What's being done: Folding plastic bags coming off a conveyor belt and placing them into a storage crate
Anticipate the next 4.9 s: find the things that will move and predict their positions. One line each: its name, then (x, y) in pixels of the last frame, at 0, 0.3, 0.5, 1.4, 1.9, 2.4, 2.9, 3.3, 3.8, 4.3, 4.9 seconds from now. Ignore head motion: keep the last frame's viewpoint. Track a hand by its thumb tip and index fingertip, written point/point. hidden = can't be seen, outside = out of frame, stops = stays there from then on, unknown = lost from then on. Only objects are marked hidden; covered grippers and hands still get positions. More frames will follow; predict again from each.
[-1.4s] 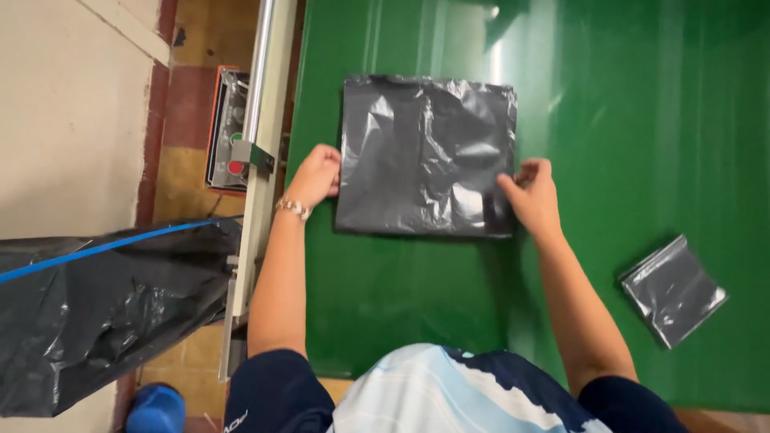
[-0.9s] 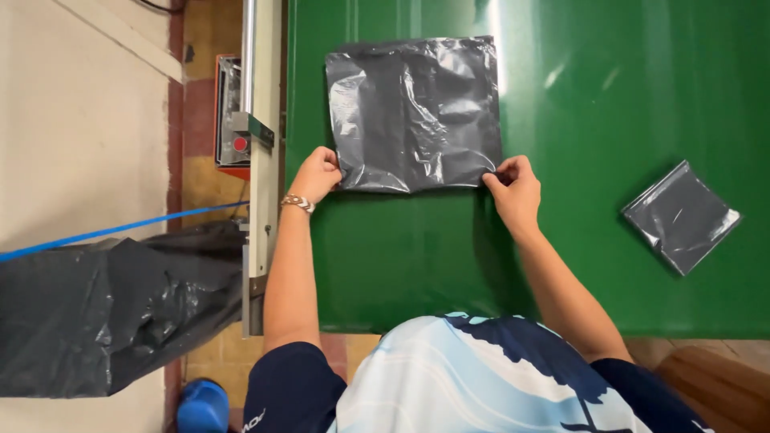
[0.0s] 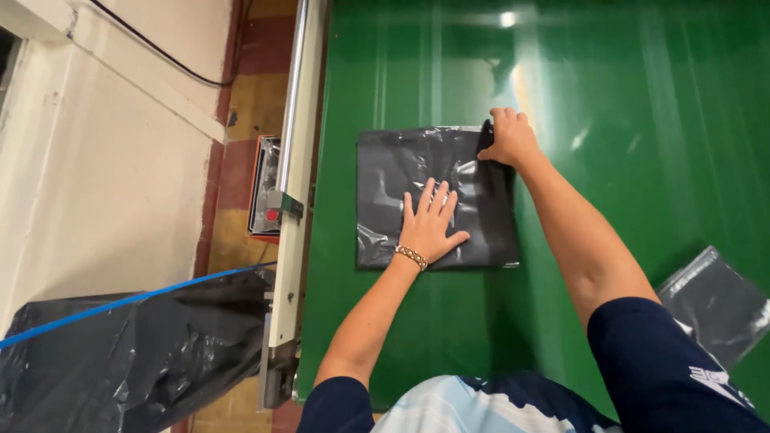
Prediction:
black plastic bag: (436, 197) (438, 193) (436, 211) (426, 231) (450, 269) (464, 259) (622, 322) (719, 304) (721, 317) outside outside
folded black plastic bag: (715, 307) (715, 307) (715, 307) (715, 307) (715, 307) (715, 307) (715, 307) outside outside outside outside
left hand: (471, 237)/(455, 194) (435, 194)/(430, 180) (353, 171)/(391, 178) (393, 272)/(383, 228) (432, 315)/(424, 310) (439, 243)/(420, 237) (613, 300)/(593, 289) (702, 269)/(673, 258) (706, 288)/(687, 270) outside outside
right hand: (481, 157)/(495, 117) (478, 150)/(486, 136) (487, 191)/(489, 173) (446, 244)/(464, 200) (424, 331)/(419, 314) (480, 269)/(474, 268) (620, 330)/(660, 313) (752, 323)/outside (752, 331)/outside outside outside

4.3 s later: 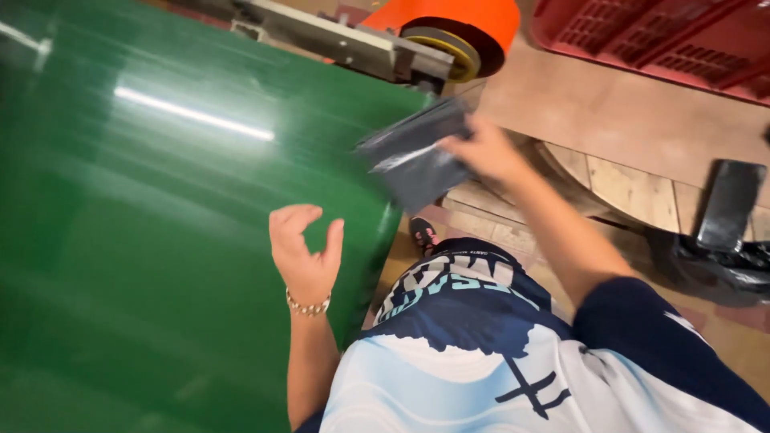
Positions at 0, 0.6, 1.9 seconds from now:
black plastic bag: (419, 156) (610, 123) hidden
folded black plastic bag: (411, 142) (604, 126) hidden
left hand: (337, 218)/(319, 214) (310, 270)/(309, 268) outside
right hand: (441, 139)/(452, 114) (621, 124)/(670, 113) (263, 367)/(265, 368)

